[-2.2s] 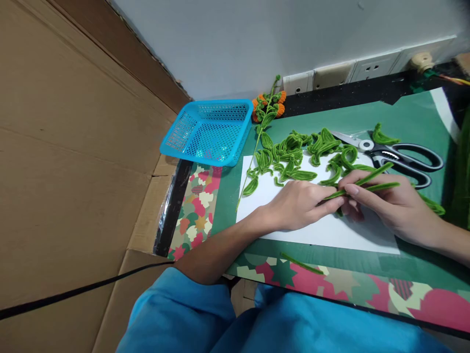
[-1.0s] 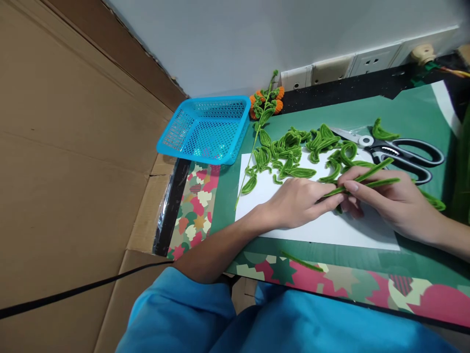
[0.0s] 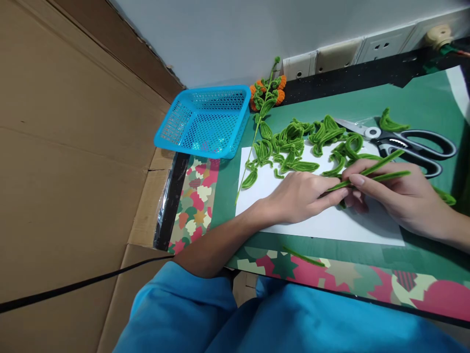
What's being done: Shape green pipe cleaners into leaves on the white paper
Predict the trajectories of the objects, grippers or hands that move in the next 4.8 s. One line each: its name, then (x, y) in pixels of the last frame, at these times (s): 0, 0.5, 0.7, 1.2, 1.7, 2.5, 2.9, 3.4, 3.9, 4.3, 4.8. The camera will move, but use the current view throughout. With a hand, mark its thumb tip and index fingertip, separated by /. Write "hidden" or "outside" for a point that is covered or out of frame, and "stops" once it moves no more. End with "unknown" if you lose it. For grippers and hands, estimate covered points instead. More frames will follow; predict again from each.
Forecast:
small bunch of green pipe cleaner pieces: (355, 179) (355, 179) (355, 179) (355, 180) (356, 178) (350, 178) (349, 177) (351, 177) (348, 175) (346, 179) (346, 174)
left hand: (349, 193)/(336, 201) (349, 193)/(337, 201) (350, 193)/(338, 201) (350, 192)/(336, 202) (351, 192)/(337, 202) (342, 191)/(326, 200) (342, 190)/(327, 200) (342, 181)/(328, 200) (342, 178)/(321, 201) (343, 180)/(330, 203) (343, 171)/(327, 196)
right hand: (349, 182)/(354, 206) (348, 182)/(349, 201) (350, 183)/(347, 198) (350, 180)/(353, 203) (351, 180)/(357, 204) (346, 175)/(349, 199) (346, 175)/(340, 189) (354, 169)/(341, 184) (374, 153)/(341, 175) (372, 154)/(337, 177) (375, 144)/(338, 173)

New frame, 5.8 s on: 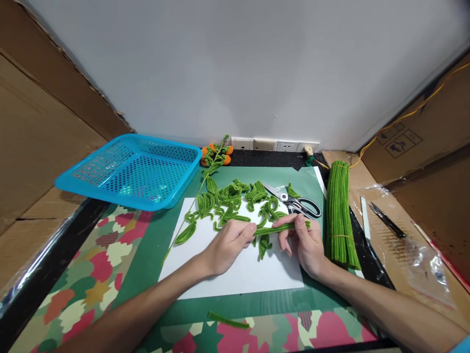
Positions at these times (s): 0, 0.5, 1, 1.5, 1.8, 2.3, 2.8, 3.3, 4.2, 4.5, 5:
small bunch of green pipe cleaner pieces: (267, 230) (270, 229) (273, 225) (274, 224) (274, 223) (274, 225) (274, 223) (274, 220) (272, 224) (272, 226) (272, 230)
left hand: (258, 223)/(242, 243) (252, 221)/(235, 234) (256, 219)/(240, 234) (256, 217)/(241, 233) (254, 214)/(241, 230) (256, 215)/(242, 233) (256, 216)/(242, 232) (254, 214)/(243, 231) (257, 221)/(246, 243) (258, 224)/(242, 242) (258, 230)/(239, 242)
right hand: (296, 213)/(274, 228) (302, 213)/(277, 226) (305, 209)/(283, 223) (304, 208)/(283, 222) (305, 209)/(285, 222) (305, 208)/(284, 221) (303, 208)/(284, 222) (306, 203)/(286, 217) (299, 204)/(280, 219) (301, 204)/(281, 220) (301, 207)/(282, 224)

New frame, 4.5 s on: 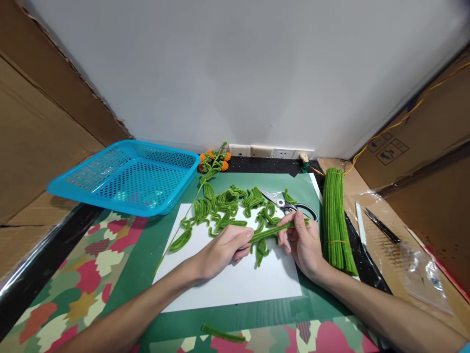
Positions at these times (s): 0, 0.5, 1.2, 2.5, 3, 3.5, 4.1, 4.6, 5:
small bunch of green pipe cleaner pieces: (269, 232) (270, 237) (267, 236) (263, 237) (265, 239) (262, 234) (265, 242) (261, 242) (261, 245)
left hand: (256, 230)/(240, 249) (256, 236)/(236, 249) (262, 235)/(248, 252) (262, 232)/(257, 248) (266, 239)/(261, 250) (261, 234)/(260, 240) (264, 245)/(262, 252) (262, 243)/(258, 251) (266, 250)/(262, 256)
right hand: (298, 209)/(279, 227) (299, 213)/(280, 230) (285, 221)/(273, 237) (266, 239)/(266, 237) (268, 237)/(267, 239) (271, 236)/(266, 237) (275, 250)/(265, 252) (272, 245)/(262, 247) (275, 249)/(262, 248)

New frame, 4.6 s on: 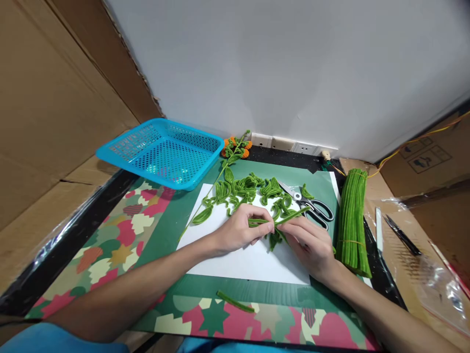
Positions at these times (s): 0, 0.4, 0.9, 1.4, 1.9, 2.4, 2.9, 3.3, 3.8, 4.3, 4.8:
small bunch of green pipe cleaner pieces: (275, 226) (276, 228) (277, 231) (277, 232) (280, 227) (275, 232) (279, 234) (280, 230) (276, 231) (278, 239) (279, 242)
left hand: (277, 226)/(271, 233) (282, 232)/(275, 238) (282, 234)/(273, 239) (280, 233)/(273, 238) (284, 229)/(275, 233) (275, 231)/(269, 239) (272, 248)/(270, 251) (274, 239)/(271, 247) (283, 233)/(270, 236) (283, 240)/(272, 245) (276, 246)/(272, 254)
right hand: (285, 230)/(277, 230) (288, 234)/(278, 230) (286, 236)/(277, 230) (286, 236)/(277, 229) (287, 230)/(278, 228) (287, 233)/(277, 229) (280, 236)/(278, 242) (275, 232)/(282, 239) (285, 237)/(278, 235) (292, 241)/(281, 238) (290, 246)/(277, 243)

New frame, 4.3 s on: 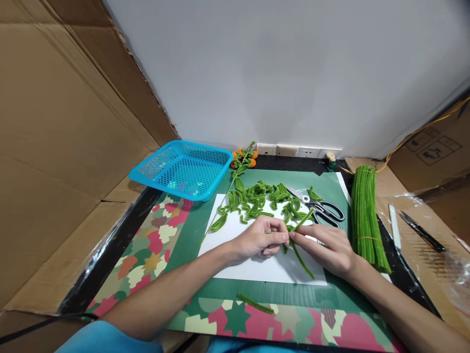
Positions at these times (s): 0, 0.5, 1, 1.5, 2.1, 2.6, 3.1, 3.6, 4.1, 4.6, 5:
small bunch of green pipe cleaner pieces: (290, 238) (291, 241) (290, 238) (290, 230) (291, 226) (298, 220) (297, 221) (288, 224) (286, 224) (286, 225) (286, 228)
left hand: (294, 238)/(285, 244) (289, 245)/(286, 252) (285, 247)/(280, 255) (285, 238)/(283, 246) (291, 226)/(288, 235) (296, 233)/(294, 224) (293, 238)/(288, 244) (281, 211)/(276, 225) (291, 222)/(281, 226) (292, 224)/(281, 227) (293, 222)/(279, 232)
right hand: (303, 239)/(293, 236) (302, 244)/(289, 241) (295, 239)/(289, 243) (288, 231)/(291, 239) (289, 227)/(295, 230) (299, 217)/(298, 221) (300, 216)/(298, 220) (287, 232)/(289, 234) (286, 229)/(288, 232) (286, 227)/(287, 232) (283, 232)/(285, 240)

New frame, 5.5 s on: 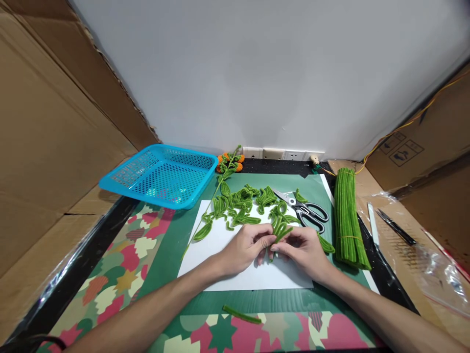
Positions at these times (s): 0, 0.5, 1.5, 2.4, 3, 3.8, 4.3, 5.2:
left hand: (280, 236)/(272, 249) (278, 232)/(269, 245) (280, 239)/(273, 250) (281, 241)/(275, 251) (280, 243)/(273, 254) stops
right hand: (271, 247)/(277, 251) (275, 236)/(280, 246) (278, 231)/(285, 248) (278, 230)/(286, 249) (276, 232)/(286, 250) stops

